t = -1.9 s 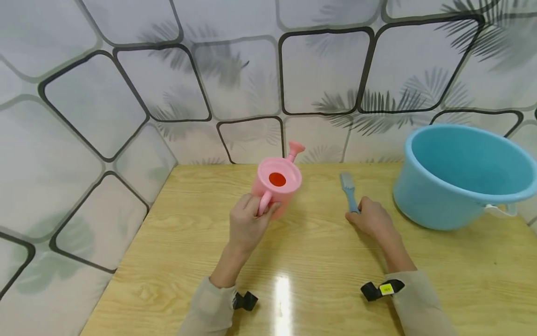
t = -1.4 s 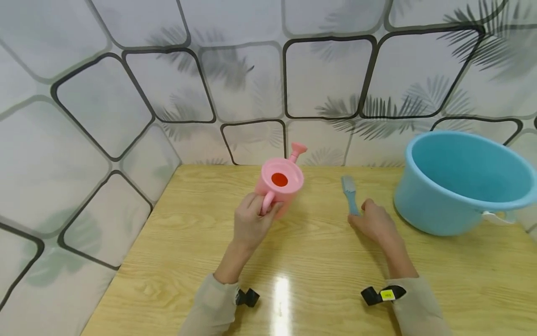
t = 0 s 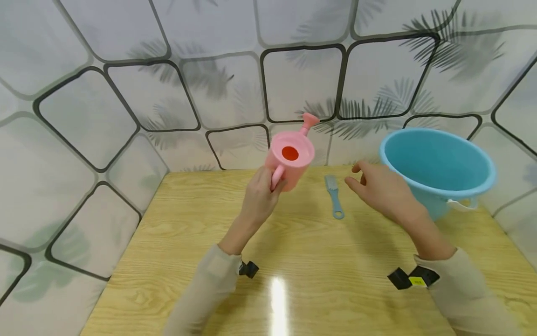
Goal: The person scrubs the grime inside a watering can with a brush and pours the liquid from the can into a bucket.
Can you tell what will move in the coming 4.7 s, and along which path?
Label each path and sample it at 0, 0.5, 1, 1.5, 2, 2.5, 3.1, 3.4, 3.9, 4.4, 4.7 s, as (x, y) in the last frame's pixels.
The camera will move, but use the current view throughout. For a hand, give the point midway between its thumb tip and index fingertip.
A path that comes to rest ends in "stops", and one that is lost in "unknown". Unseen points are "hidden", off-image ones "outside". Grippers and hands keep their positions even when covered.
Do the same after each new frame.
pink watering can: (289, 161) (308, 147) (329, 142) (358, 137) (375, 135) (377, 136) (383, 132) (389, 132) (396, 130) (403, 127) (405, 125)
left hand: (281, 180) (300, 168) (319, 160) (348, 156) (364, 152) (368, 152) (376, 146) (381, 146) (389, 143) (395, 142) (397, 141)
right hand: (349, 177) (389, 145) (457, 135) (485, 149) (481, 161) (479, 162) (481, 162) (480, 163) stops

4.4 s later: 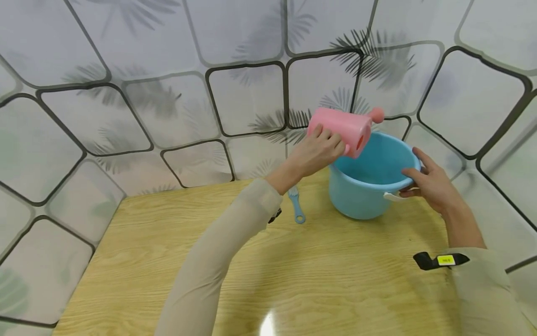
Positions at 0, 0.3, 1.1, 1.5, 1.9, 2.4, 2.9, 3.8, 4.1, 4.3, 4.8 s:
pink watering can: (341, 132) (342, 130) (347, 128) (350, 127) (352, 126) (359, 124) (362, 123) (371, 117) (373, 116) (374, 114) (379, 108)
left hand: (336, 146) (337, 145) (339, 143) (341, 144) (344, 144) (348, 142) (352, 142) (359, 136) (360, 134) (362, 133) (366, 126)

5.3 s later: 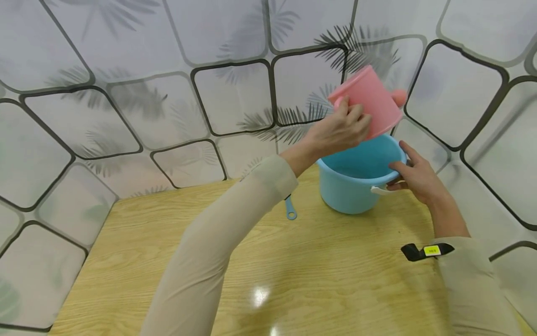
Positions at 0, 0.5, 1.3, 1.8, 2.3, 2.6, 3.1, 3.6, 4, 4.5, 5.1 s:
pink watering can: (368, 102) (370, 104) (375, 108) (372, 117) (371, 118) (370, 117) (362, 115) (362, 116) (367, 119) (366, 125) (366, 127)
left hand: (354, 119) (355, 122) (358, 127) (356, 135) (360, 136) (358, 135) (349, 132) (349, 134) (348, 136) (349, 139) (352, 145)

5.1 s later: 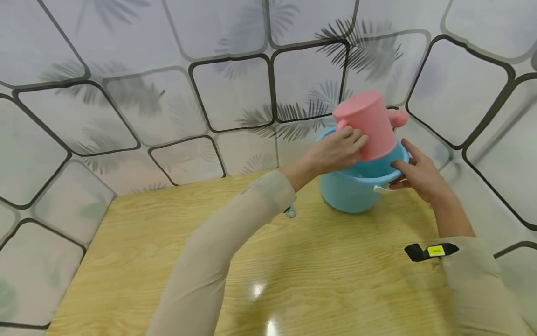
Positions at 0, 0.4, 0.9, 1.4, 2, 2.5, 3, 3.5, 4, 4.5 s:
pink watering can: (367, 125) (366, 115) (365, 117) (366, 125) (368, 120) (367, 118) (366, 119) (369, 127) (351, 122) (342, 126)
left hand: (352, 143) (350, 132) (347, 138) (350, 140) (350, 140) (350, 139) (348, 141) (347, 145) (342, 143) (339, 135)

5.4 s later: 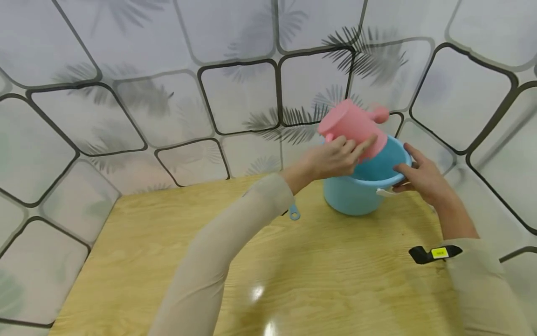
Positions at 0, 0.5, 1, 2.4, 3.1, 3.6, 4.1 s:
pink watering can: (352, 130) (342, 128) (330, 134) (298, 153) (269, 172) (242, 180) (219, 188)
left hand: (347, 150) (341, 145) (329, 148) (288, 170) (263, 189) (238, 189) (220, 194)
right hand: (399, 154) (399, 155) (399, 154) (397, 152) (412, 148) (421, 142) (348, 159)

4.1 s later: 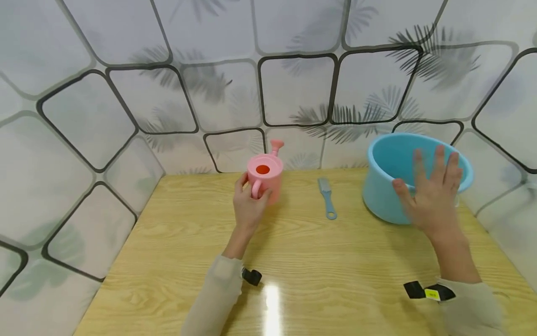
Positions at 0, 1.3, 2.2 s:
pink watering can: (264, 178) (227, 186) (219, 190)
left hand: (265, 184) (228, 191) (220, 199)
right hand: (407, 164) (319, 188) unknown

